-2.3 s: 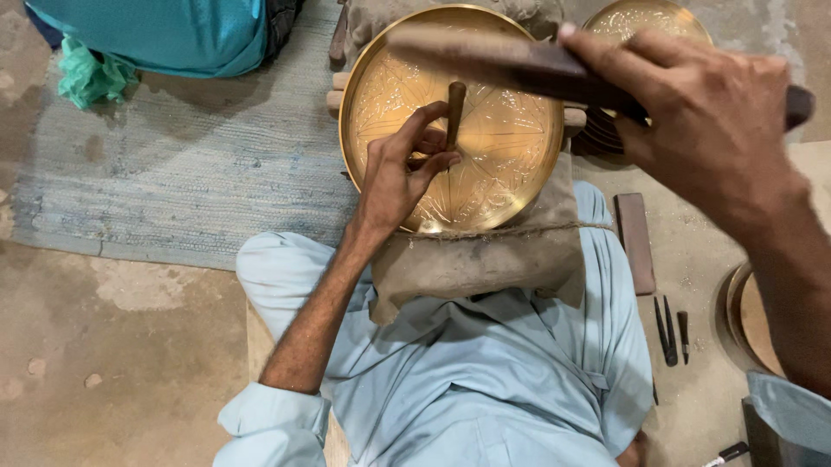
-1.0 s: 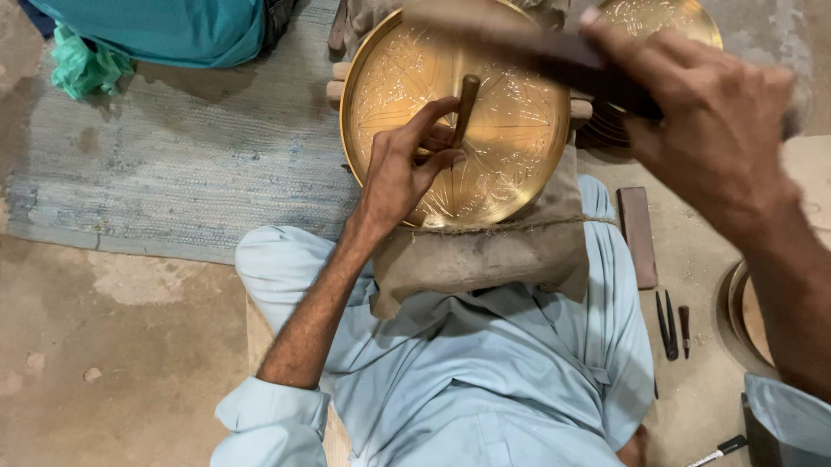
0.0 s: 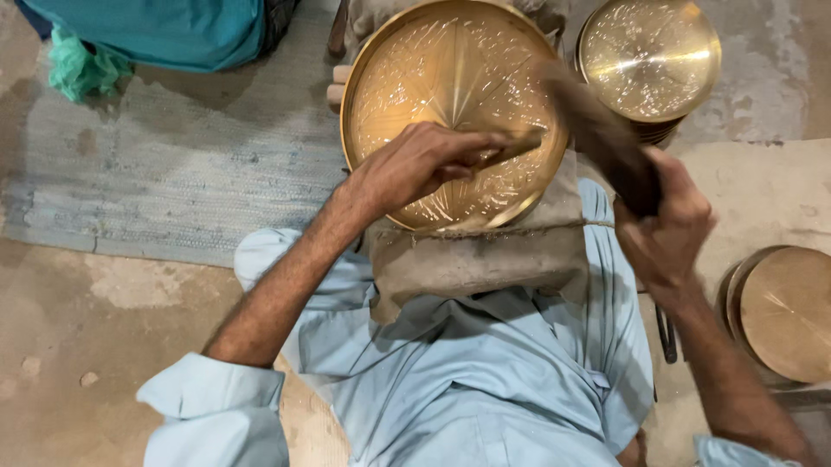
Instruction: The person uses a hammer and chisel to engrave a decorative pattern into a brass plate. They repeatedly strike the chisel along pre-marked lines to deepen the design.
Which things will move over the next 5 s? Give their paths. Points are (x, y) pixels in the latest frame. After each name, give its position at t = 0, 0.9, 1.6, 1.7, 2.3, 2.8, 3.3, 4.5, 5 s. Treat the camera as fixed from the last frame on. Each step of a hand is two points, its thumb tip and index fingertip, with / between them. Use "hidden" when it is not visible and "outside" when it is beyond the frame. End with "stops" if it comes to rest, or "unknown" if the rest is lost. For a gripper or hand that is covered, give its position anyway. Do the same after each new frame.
wooden stick mallet: (608, 143) (598, 213) (611, 178) (653, 199) (590, 200) (588, 161) (608, 118) (595, 53) (609, 61)
small metal chisel: (506, 150) (507, 182) (509, 170) (510, 174) (509, 175) (497, 149) (463, 124) (423, 118) (458, 114)
left hand: (472, 175)/(509, 136) (466, 184)/(499, 185) (469, 179)/(513, 152) (466, 174)/(511, 156) (473, 180)/(511, 160) (458, 165)/(491, 138) (453, 157)/(457, 112) (443, 144)/(422, 105) (456, 150)/(453, 101)
right hand: (630, 188)/(642, 154) (610, 216)/(617, 202) (597, 211)/(621, 198) (608, 201)/(628, 195) (600, 212)/(608, 196) (617, 196)/(618, 167) (633, 147)/(623, 94) (636, 85)/(579, 2) (649, 103)/(621, 21)

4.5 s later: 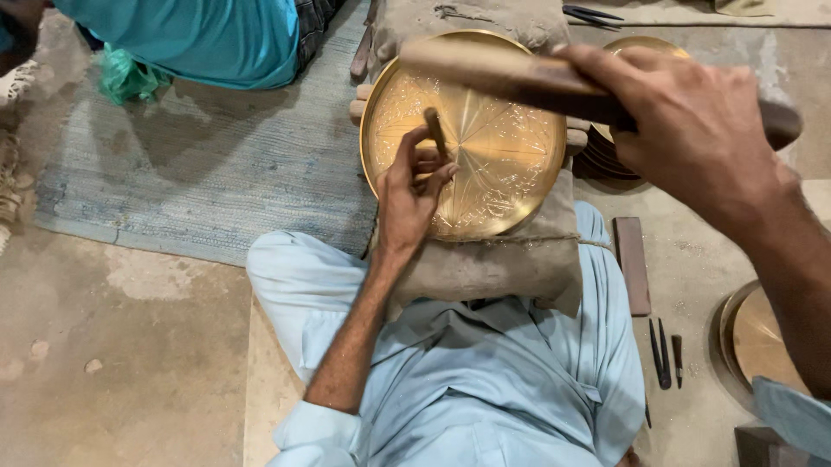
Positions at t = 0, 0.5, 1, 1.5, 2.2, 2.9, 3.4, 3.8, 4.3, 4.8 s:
wooden stick mallet: (591, 91) (603, 98) (612, 115) (631, 146) (612, 178) (649, 196) (631, 158) (604, 99) (627, 117) (612, 136)
small metal chisel: (438, 140) (469, 138) (473, 138) (468, 142) (485, 152) (511, 164) (482, 150) (448, 143) (466, 147) (469, 142)
left hand: (455, 164)/(438, 129) (466, 170)/(466, 127) (467, 171)/(469, 129) (460, 165)/(469, 127) (467, 179)/(486, 140) (478, 187)/(511, 152) (467, 181)/(478, 140) (459, 175)/(442, 135) (460, 181)/(460, 140) (467, 173)/(466, 131)
right hand: (627, 119)/(577, 48) (639, 134)/(612, 65) (646, 135)/(603, 82) (658, 167)/(638, 117) (627, 224)/(630, 158) (629, 205)/(654, 156) (635, 187)/(634, 143) (640, 137)/(620, 68) (632, 154)/(636, 75) (655, 181)/(640, 109)

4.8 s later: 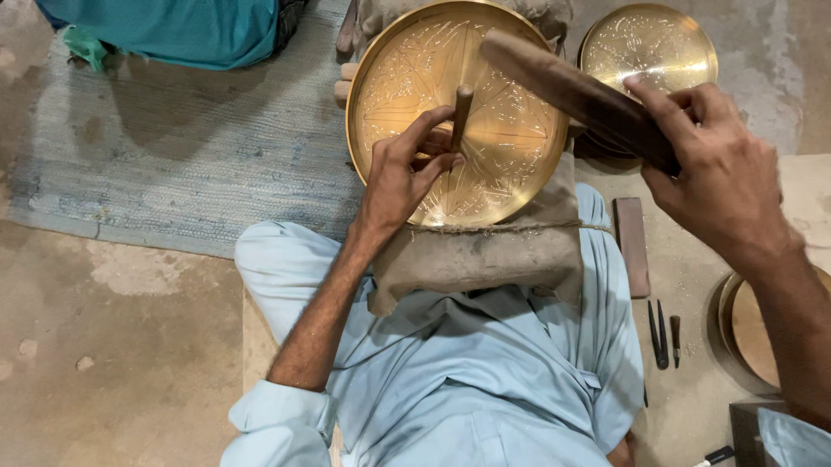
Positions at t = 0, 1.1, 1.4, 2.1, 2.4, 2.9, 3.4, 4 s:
wooden stick mallet: (610, 114) (611, 103) (606, 102) (621, 128) (627, 119) (603, 149) (596, 194) (631, 215)
small metal chisel: (460, 123) (467, 123) (465, 127) (473, 131) (482, 136) (486, 145) (507, 173) (503, 174)
left hand: (459, 156)/(456, 111) (460, 157)/(461, 111) (460, 160)/(463, 114) (462, 166)/(468, 118) (460, 168)/(479, 123) (467, 176)/(487, 133) (476, 180)/(514, 160) (471, 184)/(504, 159)
right hand: (655, 162)/(641, 84) (642, 137)/(611, 73) (636, 139)/(615, 75) (625, 164)/(612, 93) (627, 172)/(648, 101) (639, 186)/(632, 132) (608, 223)/(621, 201) (603, 221)/(613, 212)

